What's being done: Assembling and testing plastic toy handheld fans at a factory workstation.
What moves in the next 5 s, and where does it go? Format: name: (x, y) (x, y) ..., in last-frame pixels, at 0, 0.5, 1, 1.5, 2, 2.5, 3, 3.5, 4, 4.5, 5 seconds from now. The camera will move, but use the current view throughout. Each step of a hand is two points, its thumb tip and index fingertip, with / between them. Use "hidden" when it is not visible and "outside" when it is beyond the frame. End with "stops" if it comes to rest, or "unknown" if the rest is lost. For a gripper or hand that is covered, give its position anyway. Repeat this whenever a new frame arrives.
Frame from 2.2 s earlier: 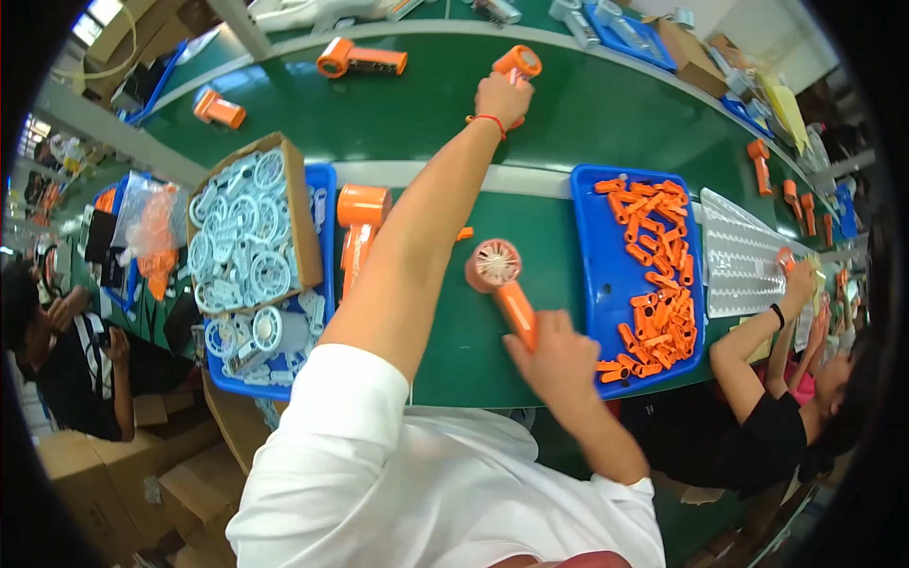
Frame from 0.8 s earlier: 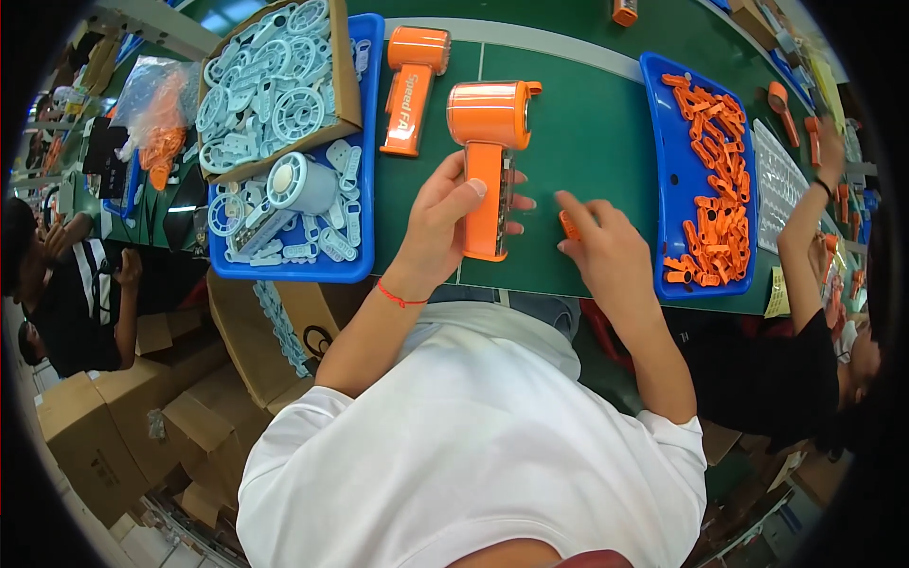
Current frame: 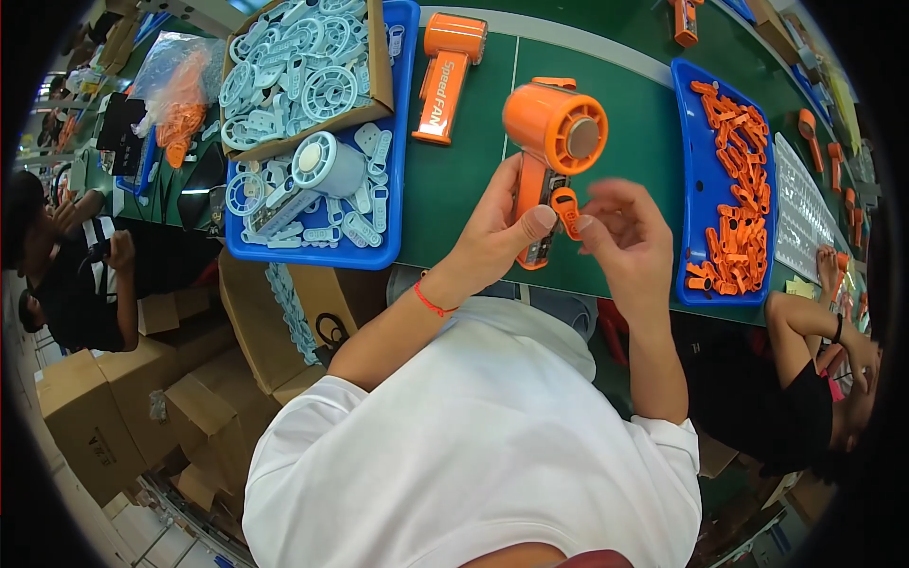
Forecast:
orange handheld fan: (547, 159) (546, 160) (570, 179) (592, 191) (666, 225) (554, 196) (576, 202) (597, 151) outside (738, 44) (738, 44)
orange handheld fan: outside outside outside outside outside outside outside outside outside (701, 4) (700, 2)
small orange plastic panel: (567, 212) (579, 204) (575, 223) (584, 232) hidden hidden hidden (590, 192) hidden hidden hidden
small orange plastic panel: hidden hidden hidden hidden hidden hidden hidden hidden (704, 174) (706, 200) (703, 245)
left hand: (557, 209)/(554, 162) (565, 224)/(542, 156) (573, 254)/(543, 160) (580, 262)/(577, 200) (550, 207)/(543, 132) (596, 273)/(621, 250) (574, 233)/(584, 194) (615, 209)/(591, 152) (652, 2)/outside (726, 35)/(701, 4) (722, 35)/(706, 19)
right hand: (572, 230)/(582, 191) (574, 215)/(582, 190) (577, 215)/(587, 201) (609, 229)/(582, 163) (607, 221)/(638, 180) (568, 225)/(572, 175) (585, 244)/(596, 196) (596, 232)/(619, 168) (707, 186)/(712, 175) (711, 207)/(707, 187) (693, 243)/(696, 226)

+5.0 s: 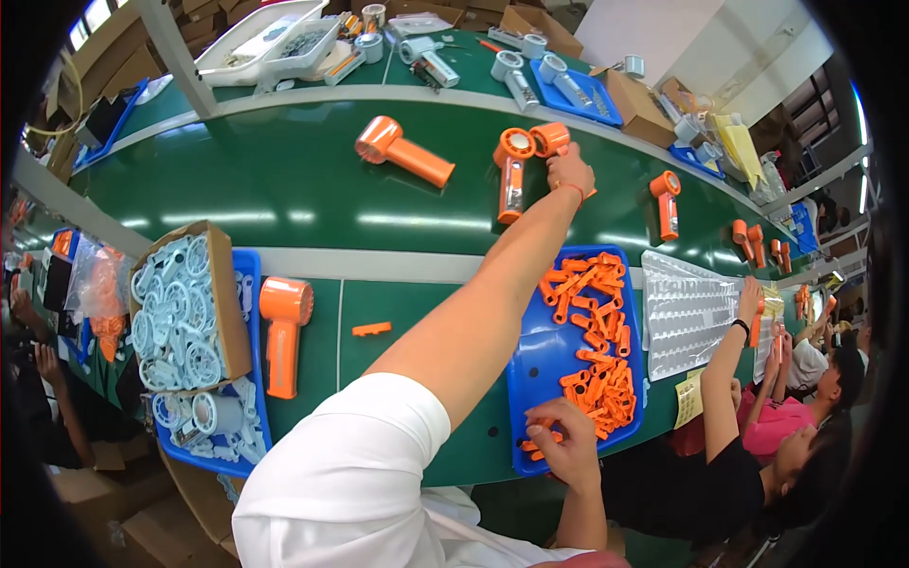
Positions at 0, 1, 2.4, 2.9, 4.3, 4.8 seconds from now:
orange handheld fan: (558, 148) (474, 300) (474, 300) (474, 300) hidden hidden
orange handheld fan: (399, 149) (455, 150) (351, 446) (370, 439) (399, 501) (361, 438)
small orange plastic panel: (540, 430) (473, 474) (397, 442) (399, 442) hidden hidden
left hand: (589, 167)/(573, 153) (505, 164)/(490, 157) (397, 475)/(372, 400) (402, 460)/(373, 406) (390, 449)/(355, 409) (408, 503)/(410, 507)
right hand: (530, 429)/(530, 416) (477, 476)/(473, 462) (394, 447)/(401, 423) (396, 444)/(408, 431) (421, 434)/(427, 405) (392, 422)/(393, 391)

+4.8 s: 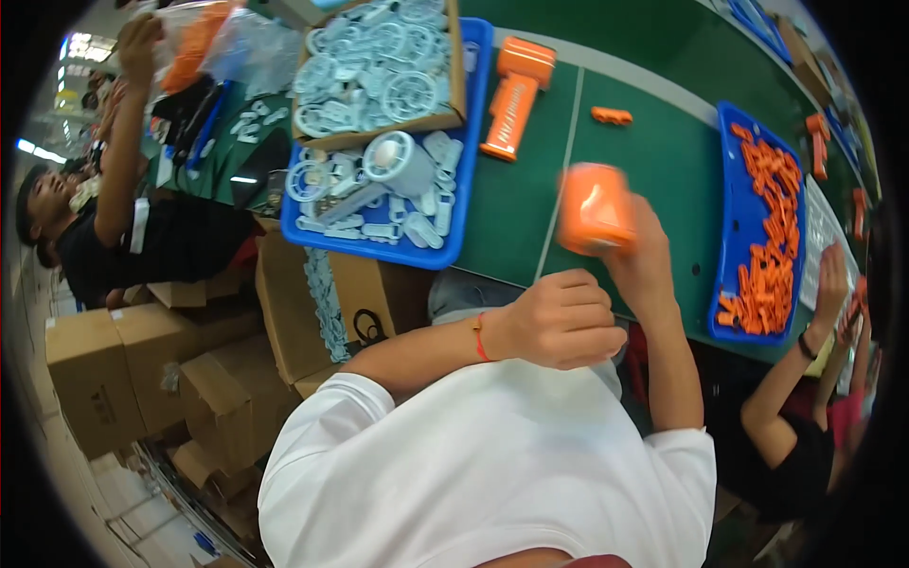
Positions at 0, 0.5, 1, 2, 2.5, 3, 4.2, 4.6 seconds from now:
orange handheld fan: (601, 216) (601, 238) (603, 238) (630, 216) (648, 185) outside (758, 92) (758, 92)
orange handheld fan: (516, 94) (516, 94) (516, 94) (516, 94) (516, 94) (525, 82) (553, 188) (593, 213)
small orange plastic panel: hidden hidden hidden (631, 256) (637, 221) hidden hidden hidden
left hand: (610, 330)/(617, 333) (599, 260)/(611, 225) (597, 239)/(606, 219) (601, 245)/(565, 166) (620, 236)/(614, 183) (538, 131)/(512, 103) (564, 223)/(576, 193) (575, 219)/(584, 196)
right hand: (593, 236)/(610, 195) (616, 273)/(621, 223) (613, 265)/(624, 225) (618, 267)/(637, 220) (628, 233)/(621, 204) (628, 11)/(640, 10) (747, 258)/(754, 241) (586, 239)/(567, 199)

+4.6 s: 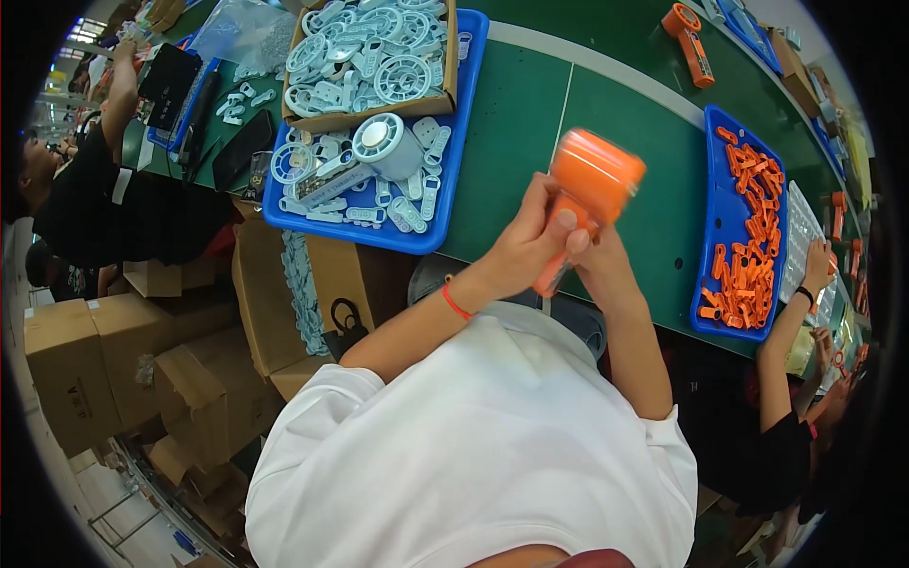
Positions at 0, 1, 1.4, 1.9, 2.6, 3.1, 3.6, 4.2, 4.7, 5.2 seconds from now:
orange handheld fan: (584, 202) (652, 254) (653, 255) (598, 213) (606, 208) (581, 217) (601, 220) (580, 216) (589, 222) (604, 220)
small orange plastic panel: hidden hidden hidden hidden (602, 253) (580, 261) (618, 246) (583, 245) (587, 255) (599, 249)
left hand: (568, 205)/(575, 185) (568, 242)/(540, 260) (572, 238)/(538, 258) (547, 233)/(532, 245) (605, 272)/(608, 227) (561, 254)/(580, 236) (587, 250)/(583, 234) (584, 238)/(586, 206) (584, 245)/(589, 209) (597, 245)/(599, 208)
right hand: (578, 225)/(558, 188) (602, 243)/(615, 235) (598, 247)/(610, 240) (566, 246)/(602, 206) (584, 268)/(651, 200) (571, 277)/(627, 199) (602, 266)/(583, 221) (581, 285)/(580, 206) (561, 279)/(585, 209) (570, 269)/(580, 225)

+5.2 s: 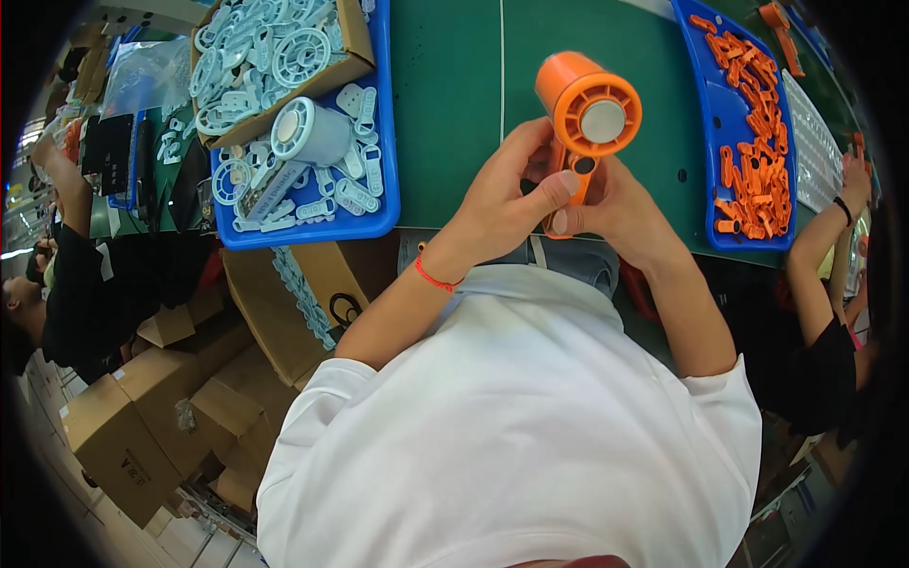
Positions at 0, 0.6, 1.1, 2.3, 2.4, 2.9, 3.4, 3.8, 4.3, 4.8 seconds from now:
orange handheld fan: (581, 142) (566, 135) (561, 111) (559, 108) (563, 104) (570, 106) (556, 102) (559, 104) (568, 90) (649, 96)
small orange plastic panel: (579, 179) (565, 166) (562, 161) (549, 153) (552, 153) (560, 153) (545, 149) (548, 151) (517, 128) (492, 112)
left hand: (575, 176)/(568, 130) (577, 170)/(565, 125) (554, 152)/(537, 133) (527, 130)/(525, 133) (526, 127)/(528, 135) (567, 131)/(533, 135) (544, 122)/(518, 136) (554, 127)/(531, 130) (559, 116)/(536, 126) (510, 124)/(461, 131)
right hand: (549, 212)/(550, 156) (535, 203)/(538, 145) (542, 170)/(571, 115) (541, 189)/(578, 100) (542, 187)/(582, 95) (529, 177)/(581, 99) (524, 184)/(575, 92) (531, 188)/(580, 94) (541, 169)/(584, 88) (639, 159)/(650, 106)

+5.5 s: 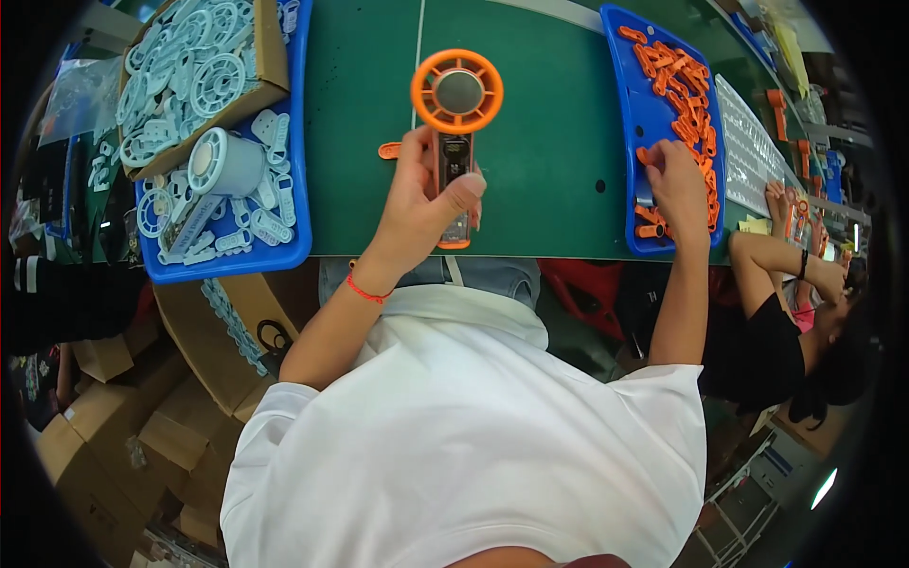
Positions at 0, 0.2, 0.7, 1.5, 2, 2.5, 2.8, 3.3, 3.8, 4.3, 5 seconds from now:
orange handheld fan: (456, 135) (458, 123) (465, 134) (490, 134) (500, 139) (500, 136) (502, 138) (510, 145) (515, 145) (556, 150) (471, 138)
small orange plastic panel: (645, 155) (671, 142) (533, 174) (509, 183) (510, 185) (511, 180) (514, 182) (513, 186) (506, 186) (506, 178) (505, 168)
left hand: (478, 173)/(451, 131) (482, 181)/(468, 137) (493, 201)/(459, 128) (524, 223)/(457, 120) (526, 227)/(468, 135) (510, 207)/(469, 133) (521, 208)/(479, 139) (511, 210)/(487, 142) (512, 207)/(491, 150) (525, 195)/(492, 123) (479, 257)/(488, 248)
right hand: (651, 167)/(658, 156) (667, 149)/(674, 132) (526, 182)/(521, 149) (515, 183)/(520, 159) (514, 179)/(520, 164) (511, 173)/(521, 164) (513, 176)/(527, 169) (531, 175)/(532, 113) (527, 169)/(524, 111) (505, 166)/(521, 110) (495, 167)/(511, 113)

